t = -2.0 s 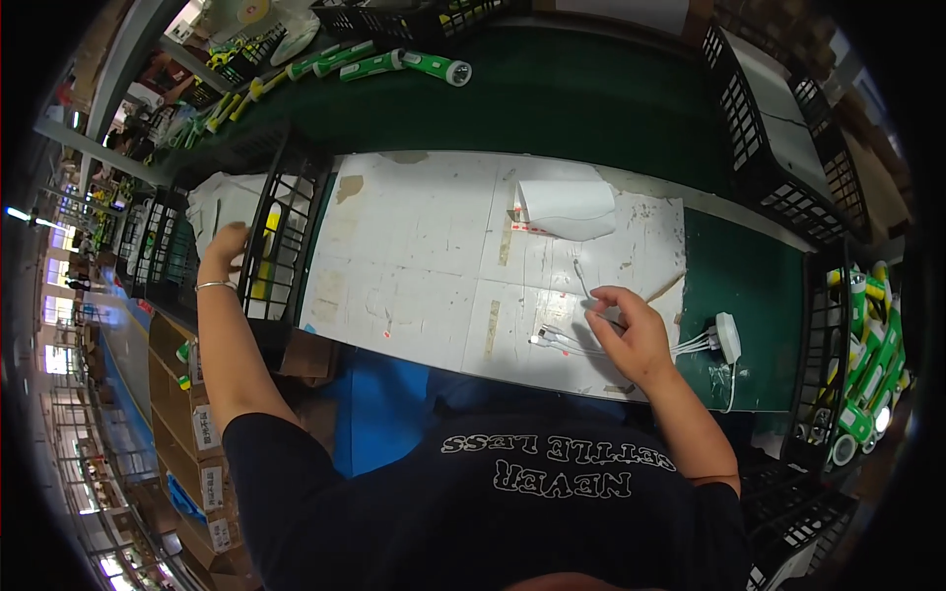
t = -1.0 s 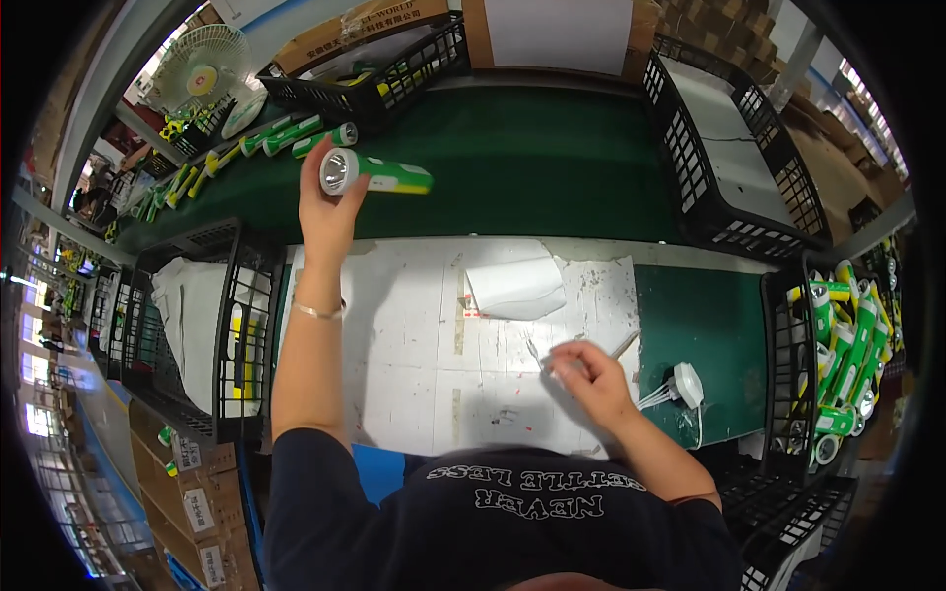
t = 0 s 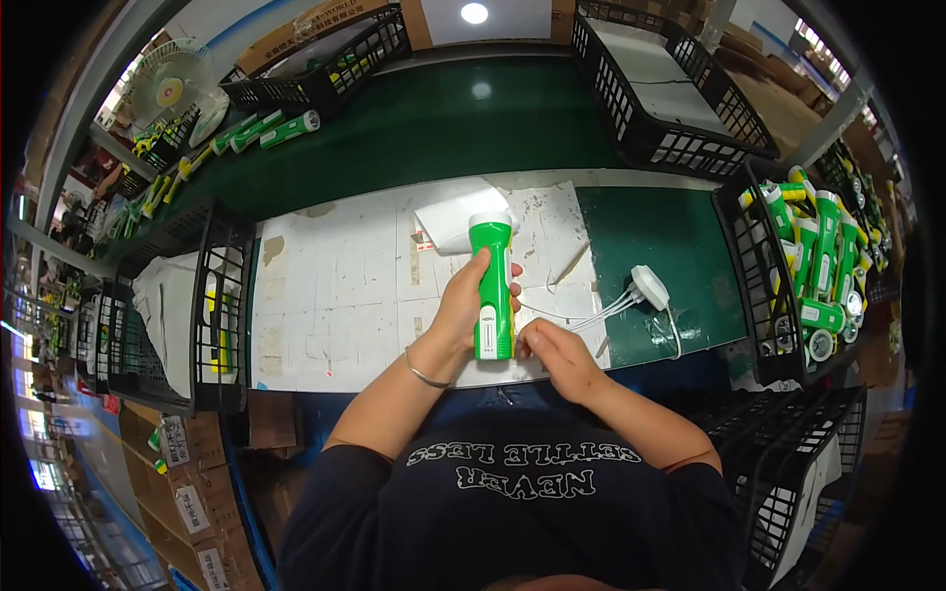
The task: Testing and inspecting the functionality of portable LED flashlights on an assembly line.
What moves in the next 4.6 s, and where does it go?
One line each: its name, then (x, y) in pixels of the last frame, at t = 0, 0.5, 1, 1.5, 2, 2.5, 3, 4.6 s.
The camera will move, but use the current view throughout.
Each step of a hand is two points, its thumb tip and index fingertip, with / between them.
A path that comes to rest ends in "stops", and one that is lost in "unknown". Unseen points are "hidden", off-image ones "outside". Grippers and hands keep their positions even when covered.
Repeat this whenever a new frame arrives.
green and yellow flashlight: (492, 285) (499, 286) (469, 265) (479, 289) (476, 297) (436, 278) (474, 268) (177, 360)
green and yellow flashlight: (290, 129) (290, 129) (290, 129) (290, 129) (290, 129) (290, 129) (290, 129) (311, 123)
white charging cable: (550, 315) (550, 315) (550, 315) (550, 315) (550, 315) (512, 282) (533, 282) hidden
small thin metal tool: hidden hidden hidden hidden hidden (493, 269) (517, 253) (523, 251)
left hand: (479, 248)/(510, 265) (488, 246)/(513, 250) (443, 221)/(478, 223) (500, 281)/(496, 254) (427, 351)/(432, 313) (449, 310)/(425, 272) (486, 310)/(466, 265) (316, 136)/(320, 115)
right hand: (529, 338)/(523, 350) (520, 326)/(530, 320) (507, 374)/(507, 370) (528, 256)/(544, 255) (529, 309)/(512, 247) (484, 274)/(492, 267) (496, 271)/(505, 277) (516, 256)/(521, 246)

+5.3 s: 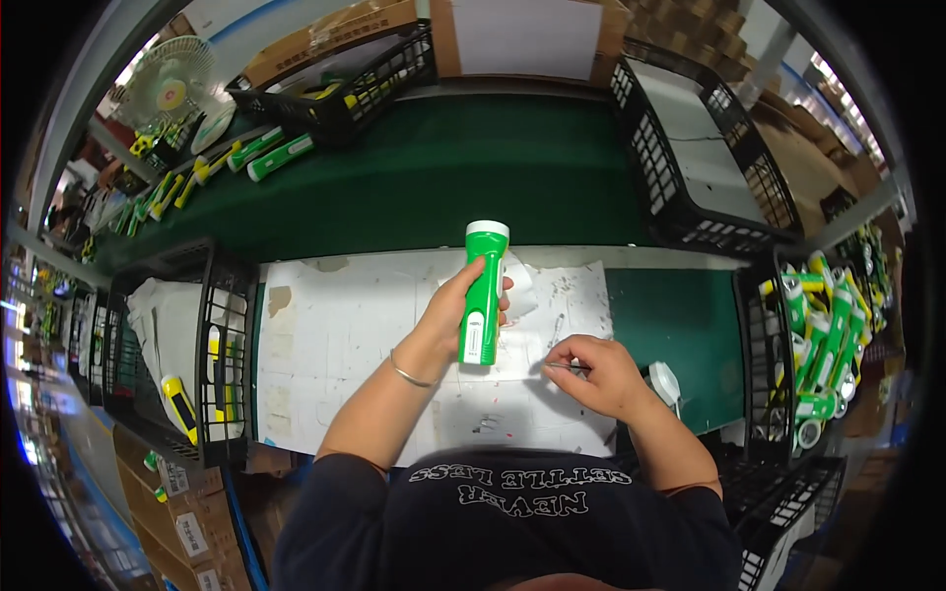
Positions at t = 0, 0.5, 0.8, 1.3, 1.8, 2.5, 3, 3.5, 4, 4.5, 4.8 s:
green and yellow flashlight: (482, 293) (511, 349) (516, 350) (490, 334) (500, 352) (496, 390) (511, 398) (484, 367) (495, 355) (517, 351) (522, 354)
white charging cable: (559, 334) (559, 334) (559, 334) (559, 334) (559, 334) (559, 334) (559, 334) (563, 361) (565, 373) (569, 377) (569, 384)
small thin metal tool: (565, 366) (541, 369) hidden hidden hidden hidden hidden hidden hidden (547, 341) (550, 346)
left hand: (479, 257)/(500, 270) (514, 311)/(524, 312) (502, 310)/(526, 311) (468, 294)/(504, 299) (478, 310)/(507, 309) (518, 366)/(512, 344) (442, 411)/(446, 380) (493, 393)/(474, 348) (506, 378)/(484, 333) (515, 384)/(495, 332) (510, 382)/(495, 332)
right hand: (549, 375)/(555, 363) (551, 377)/(557, 372) (527, 413)/(533, 410) (518, 462)/(528, 460) (522, 436)/(532, 433) (560, 362)/(582, 358) (569, 406)/(567, 338) (543, 316)/(565, 304) (546, 333)/(549, 324) (536, 355)/(537, 351) (536, 359)/(539, 354)

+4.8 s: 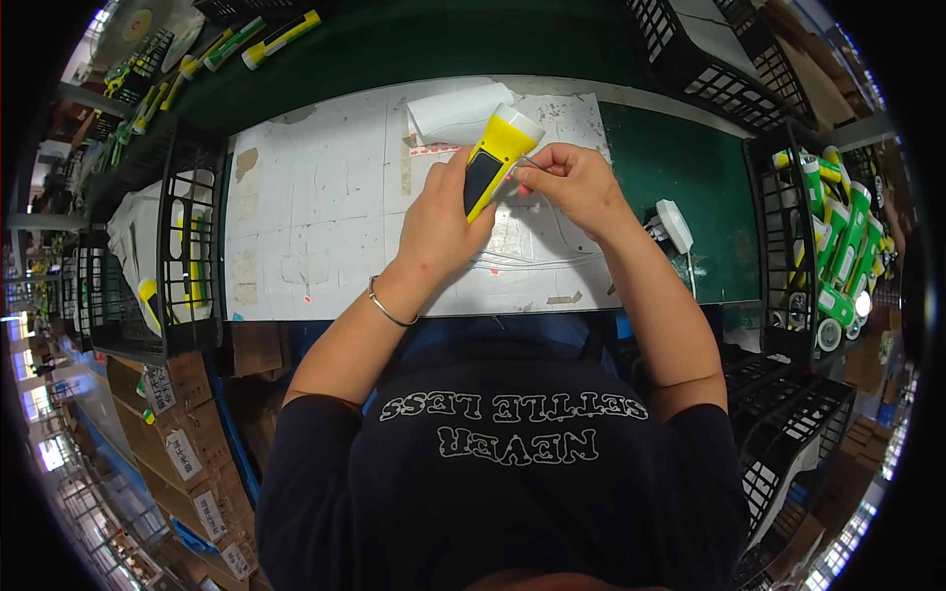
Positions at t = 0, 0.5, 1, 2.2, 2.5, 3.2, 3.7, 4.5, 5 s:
green and yellow flashlight: (495, 163) (150, 160) hidden (151, 259) stops
green and yellow flashlight: (281, 38) (281, 38) (281, 38) (454, 99) (488, 143) (500, 177) (498, 168) (490, 192) (510, 237)
white charging cable: (557, 207) (539, 236) (587, 227) stops
small thin metal tool: (531, 163) (543, 169) (554, 174) hidden hidden hidden (552, 190) (575, 182) hidden
left hand: (487, 209)/(465, 149) (207, 160)/(170, 153) (160, 213)/(150, 213) (429, 68)/(452, 72) (469, 110)/(507, 121) (488, 134)/(517, 159) (513, 206)/(494, 151) (473, 223)/(525, 194) (504, 198)/(531, 215)
right hand: (514, 175)/(518, 174) (548, 185)/(550, 183) (547, 182)/(552, 173) (477, 180)/(490, 144) (501, 207)/(490, 210) (514, 243)/(506, 245) (546, 203)/(559, 181) (556, 187)/(559, 173) (535, 142)/(531, 169)

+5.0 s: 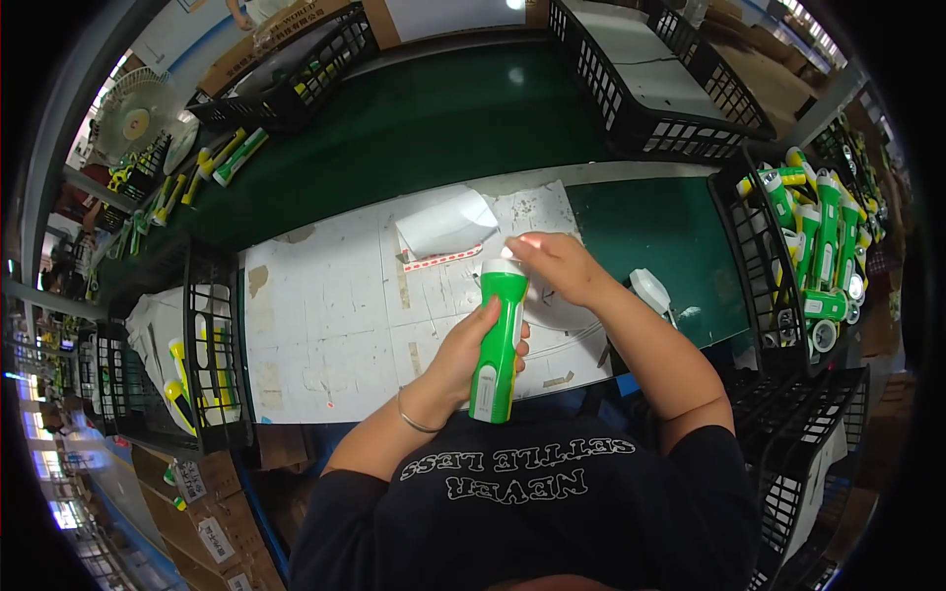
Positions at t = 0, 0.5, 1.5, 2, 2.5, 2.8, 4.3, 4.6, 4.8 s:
green and yellow flashlight: (498, 340) (498, 359) (521, 352) (527, 345) (487, 285) (484, 282) (475, 309) (458, 301) (454, 289)
white charging cable: (555, 329) (555, 329) (555, 329) (555, 329) hidden hidden hidden (504, 320) (502, 299)
small thin metal tool: hidden hidden hidden hidden (525, 298) (499, 326) hidden hidden hidden
left hand: (492, 301)/(518, 309) (495, 319)/(516, 330) (527, 283)/(538, 271) (521, 281)/(543, 282) (475, 247)/(485, 247) (451, 239)/(486, 248) (446, 360)/(441, 314) (463, 343)/(448, 293) (466, 329)/(441, 281)
right hand: (511, 246)/(513, 267) (476, 281)/(493, 305) (503, 393)/(500, 407) (501, 382)/(498, 398) (538, 305)/(540, 304) (511, 336)/(518, 332) (513, 317)/(492, 258) (485, 294)/(500, 277) (493, 288)/(495, 289)

